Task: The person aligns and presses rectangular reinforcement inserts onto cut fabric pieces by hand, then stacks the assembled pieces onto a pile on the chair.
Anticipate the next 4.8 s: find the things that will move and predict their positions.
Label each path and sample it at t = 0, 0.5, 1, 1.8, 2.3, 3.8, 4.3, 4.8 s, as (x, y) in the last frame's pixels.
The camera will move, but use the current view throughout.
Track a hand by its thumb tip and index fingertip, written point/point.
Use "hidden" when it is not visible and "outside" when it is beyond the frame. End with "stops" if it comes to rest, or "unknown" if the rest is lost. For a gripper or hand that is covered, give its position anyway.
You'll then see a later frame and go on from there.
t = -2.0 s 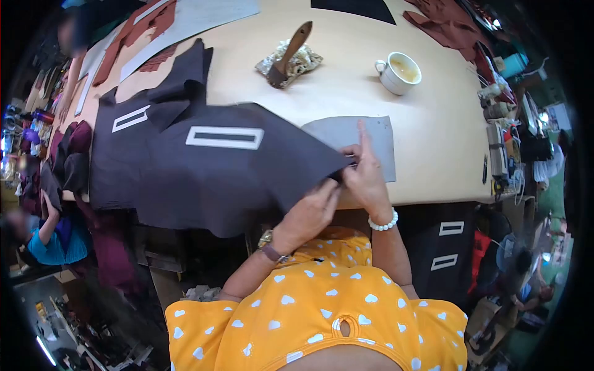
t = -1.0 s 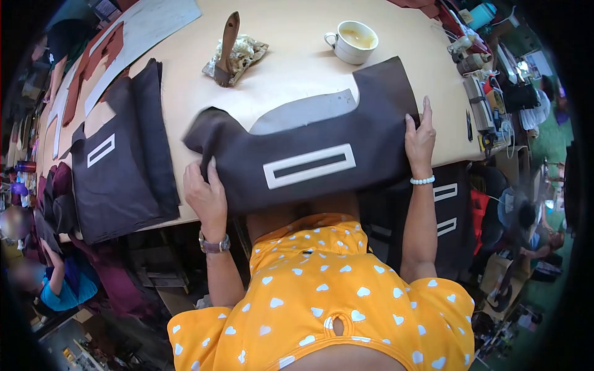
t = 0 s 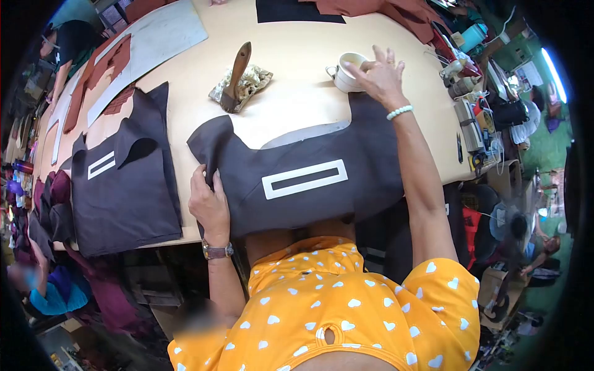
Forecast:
dark fabric piece with white rectangular insert: (304, 179) (304, 180) (302, 183) (302, 183) (295, 184) (309, 184) (313, 185) (429, 277)
left hand: (214, 173)/(203, 167) (214, 174)/(201, 164) (215, 174)/(202, 164) (215, 175)/(202, 165) (215, 176)/(203, 165) (204, 194)/(178, 170) (207, 189)/(201, 158) (395, 269)/(412, 252)
right hand: (350, 72)/(363, 69) (365, 129)/(349, 120) (354, 187)/(342, 163) (351, 186)/(342, 157) (325, 195)/(311, 166) (393, 149)/(408, 132) (396, 133)/(413, 115) (456, 281)/(466, 272)

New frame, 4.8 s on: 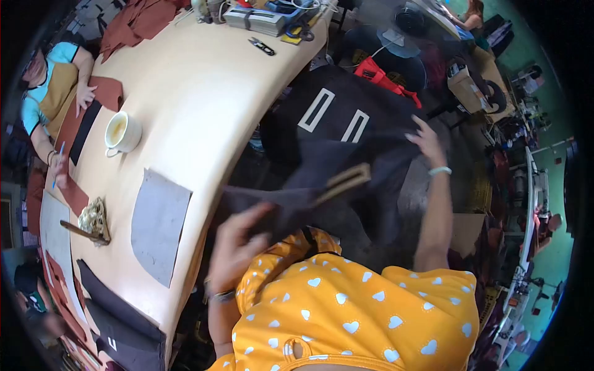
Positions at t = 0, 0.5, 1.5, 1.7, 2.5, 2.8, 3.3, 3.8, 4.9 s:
dark fabric piece with white rectangular insert: (342, 185) (412, 169) (384, 159) stops
dark fabric piece with white rectangular insert: (113, 343) (113, 343) (113, 343) (113, 343) (115, 349) (114, 336) (135, 300) (150, 245) (152, 240)
left hand: (262, 238)/(263, 205) (353, 220)/(357, 186) (326, 204)/(308, 180) (294, 203)/(273, 176) (131, 324)/(139, 333) (145, 306)/(141, 309) (209, 258)/(201, 255) (169, 267)/(147, 261) (168, 269)/(145, 266)
right hand: (407, 137)/(411, 117) (446, 112)/(451, 97) (373, 87)/(392, 72) (310, 89)/(330, 64) (173, 224)/(153, 200) (165, 252)/(141, 230) (149, 207)/(127, 181) (172, 136)/(152, 112) (126, 138)/(123, 142)

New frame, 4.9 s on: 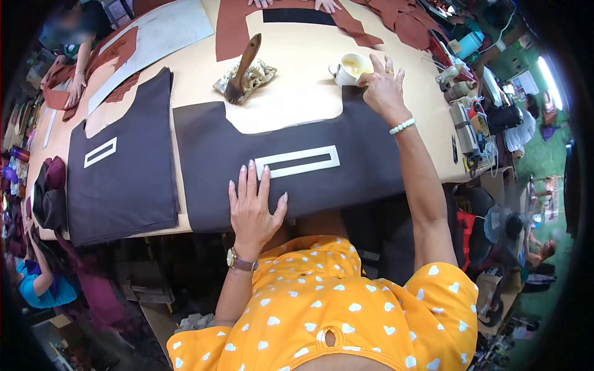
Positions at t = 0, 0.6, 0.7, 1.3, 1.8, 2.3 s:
left hand: (280, 196)/(266, 169) (282, 196)/(259, 168) (281, 196)/(259, 169) (253, 196)/(229, 171) (221, 193)/(202, 175) (221, 192)/(201, 174)
right hand: (373, 89)/(362, 84) (344, 174)/(331, 150) (342, 172)/(336, 147) (344, 169)/(338, 141) (324, 177)/(317, 149) (277, 185)/(263, 157)

